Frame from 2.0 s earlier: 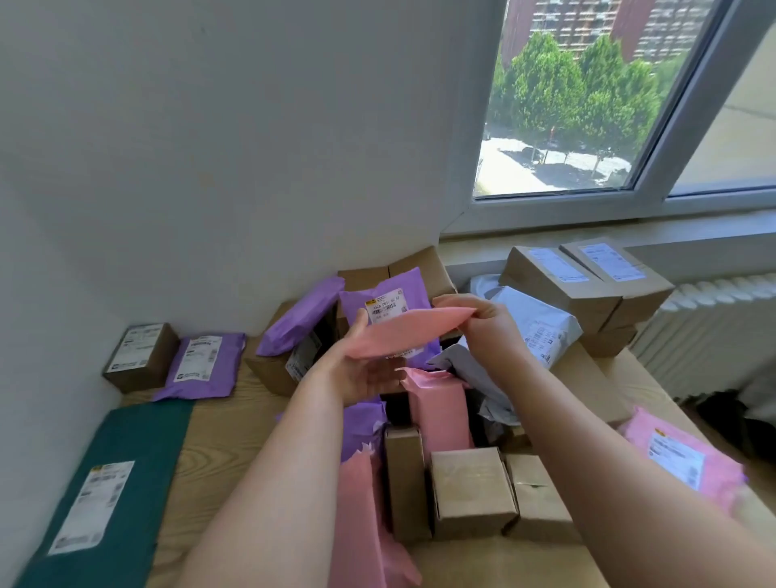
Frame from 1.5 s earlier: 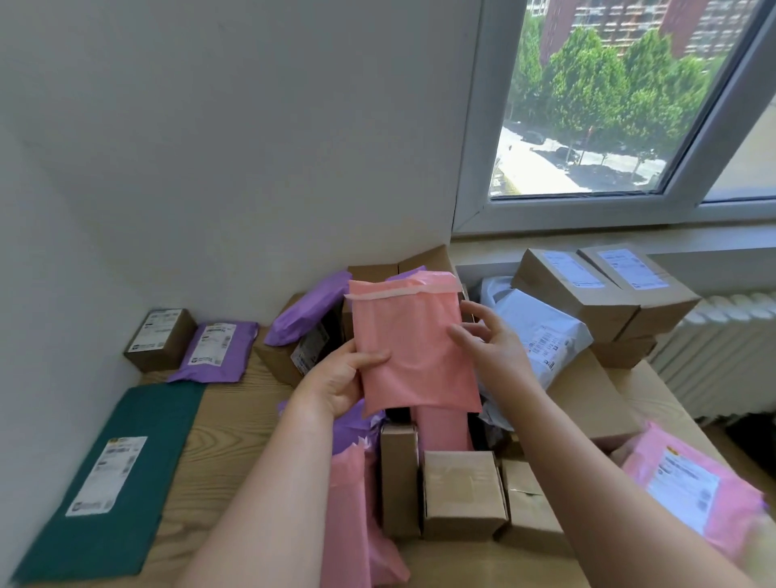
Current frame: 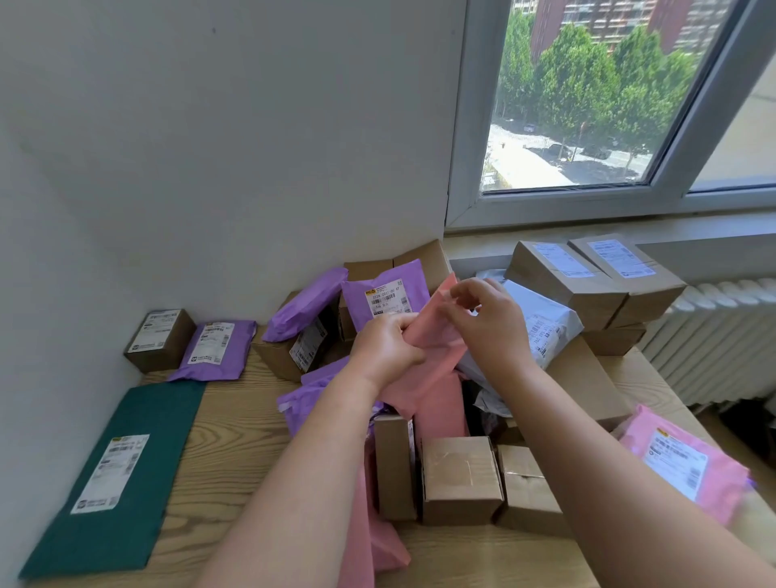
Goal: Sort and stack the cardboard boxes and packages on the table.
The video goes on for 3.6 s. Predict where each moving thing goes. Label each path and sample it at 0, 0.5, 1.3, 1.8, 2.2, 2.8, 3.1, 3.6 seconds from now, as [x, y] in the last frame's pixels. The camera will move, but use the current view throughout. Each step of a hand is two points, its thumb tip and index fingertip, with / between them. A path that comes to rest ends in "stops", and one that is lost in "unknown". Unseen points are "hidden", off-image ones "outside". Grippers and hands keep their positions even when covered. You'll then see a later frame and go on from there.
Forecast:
small pink mailer bag: [428, 344] [432, 340] [433, 313] [451, 340] [450, 352] [422, 315] [422, 319] [370, 369]
left hand: [418, 359]/[436, 336] [416, 349]/[422, 341] [380, 318]/[393, 312] [400, 288]/[416, 294] [381, 281]/[382, 294] [383, 301]/[391, 311] [370, 293]/[378, 326] [352, 369]/[348, 359]
right hand: [445, 301]/[447, 302] [467, 294]/[463, 296] [464, 319]/[460, 320] [478, 316]/[473, 322] [479, 305]/[479, 320] [457, 337]/[451, 343] [466, 335]/[459, 340] [391, 387]/[400, 364]

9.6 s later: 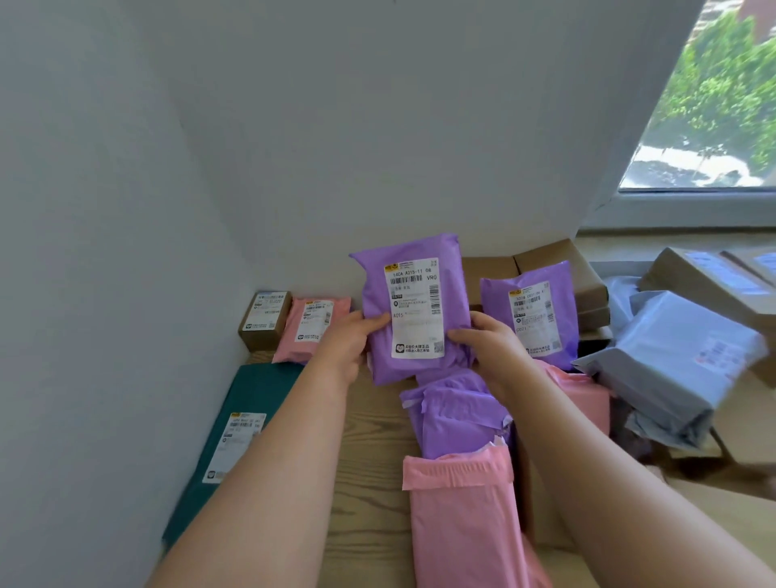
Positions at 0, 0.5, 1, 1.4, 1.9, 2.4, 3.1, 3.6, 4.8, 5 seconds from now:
purple mailer bag: [415, 309] [392, 382] [379, 415] [372, 421] [367, 440] [373, 416] [383, 443] [401, 437] [358, 370] [363, 369]
left hand: [392, 321]/[395, 312] [359, 398]/[366, 389] [347, 413]/[354, 399] [343, 398]/[353, 389] [340, 407]/[345, 403] [327, 387]/[334, 382] [374, 397]/[381, 404] [368, 418]/[371, 424] [311, 378]/[314, 377] [318, 380]/[329, 369]
right hand: [447, 338]/[443, 327] [450, 398]/[442, 396] [430, 404]/[415, 388] [401, 397]/[407, 356] [410, 385]/[404, 386] [440, 369]/[435, 371] [409, 373]/[412, 379] [431, 351]/[428, 360] [413, 392]/[393, 358] [413, 375]/[395, 361]

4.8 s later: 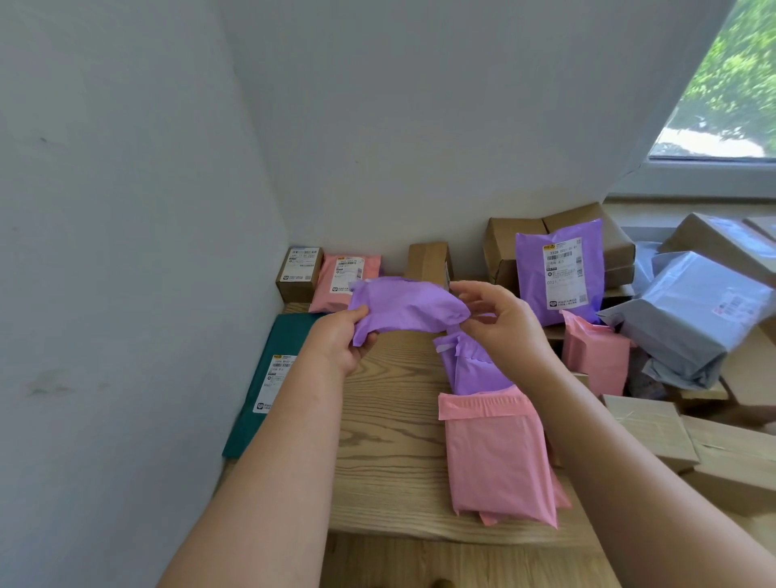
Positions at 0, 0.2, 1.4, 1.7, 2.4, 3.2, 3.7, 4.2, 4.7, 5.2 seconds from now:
purple mailer bag: [407, 308] [413, 307] [407, 358] [393, 393] [387, 448] [389, 447] [366, 404] [342, 277] [343, 270] [342, 269]
left hand: [369, 311]/[372, 310] [378, 312]/[387, 303] [357, 284]/[361, 294] [377, 380]/[372, 373] [384, 464]/[378, 427] [377, 455]/[350, 429] [342, 391]/[347, 391] [321, 283]/[313, 272] [323, 289]/[329, 277] [379, 263]/[378, 253]
right hand: [467, 322]/[450, 290] [468, 306]/[453, 292] [426, 336]/[425, 343] [409, 380]/[418, 376] [405, 460]/[408, 421] [418, 456]/[422, 426] [389, 407]/[391, 386] [353, 289]/[371, 271] [360, 279]/[364, 264] [428, 249]/[428, 235]

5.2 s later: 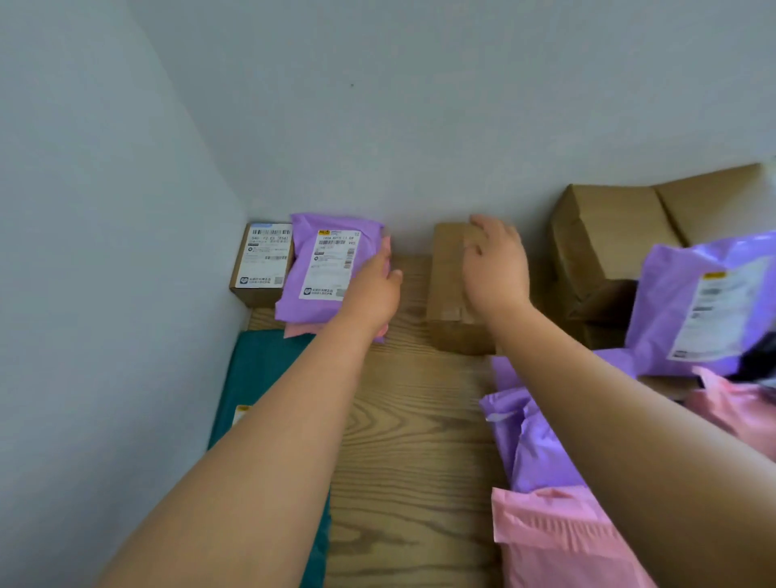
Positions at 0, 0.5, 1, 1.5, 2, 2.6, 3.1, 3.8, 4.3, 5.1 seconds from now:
small cardboard box with label: [461, 289] [466, 290] [403, 385] [412, 564] [407, 573] [407, 566] [407, 578] outside [427, 568] outside
left hand: [394, 268]/[389, 245] [444, 296]/[436, 292] [429, 386]/[380, 371] outside/[403, 572] outside/[367, 578] outside/[357, 577] outside/[349, 576] outside/[400, 534] [373, 581]/[386, 570] outside/[418, 583]
right hand: [476, 247]/[475, 220] [495, 292]/[483, 302] [454, 428]/[420, 401] outside/[457, 526] outside/[475, 571] outside/[465, 587] outside/[489, 530] outside/[496, 520] outside/[473, 548] outside

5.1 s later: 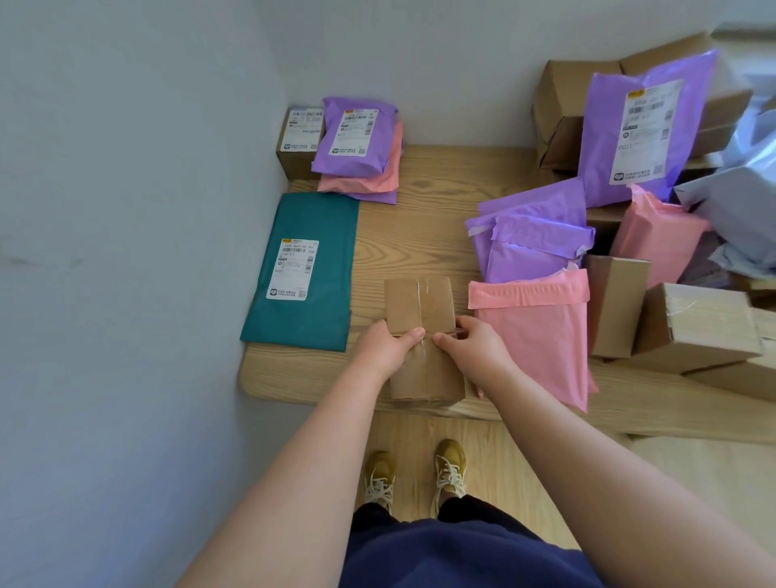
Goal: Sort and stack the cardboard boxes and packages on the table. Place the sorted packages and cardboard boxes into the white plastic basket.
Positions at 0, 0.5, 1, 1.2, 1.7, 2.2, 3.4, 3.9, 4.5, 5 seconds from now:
small cardboard box with label: [423, 339] [410, 288] [402, 293] [410, 314] [407, 323] [406, 324] [410, 324] [407, 323] [467, 235] outside
left hand: [424, 325]/[411, 326] [390, 321]/[384, 285] [376, 320]/[376, 294] [375, 289]/[381, 280] [354, 308]/[369, 310] [368, 282]/[385, 299] [396, 332]/[366, 333] [400, 328]/[382, 331] [449, 250]/[441, 244] outside/[749, 236]
right hand: [435, 334]/[437, 326] [442, 265]/[434, 285] [441, 291]/[432, 291] [425, 298]/[443, 289] [456, 322]/[451, 304] [461, 308]/[445, 296] [428, 336]/[435, 325] [427, 334]/[446, 316] [500, 277]/[510, 264] outside

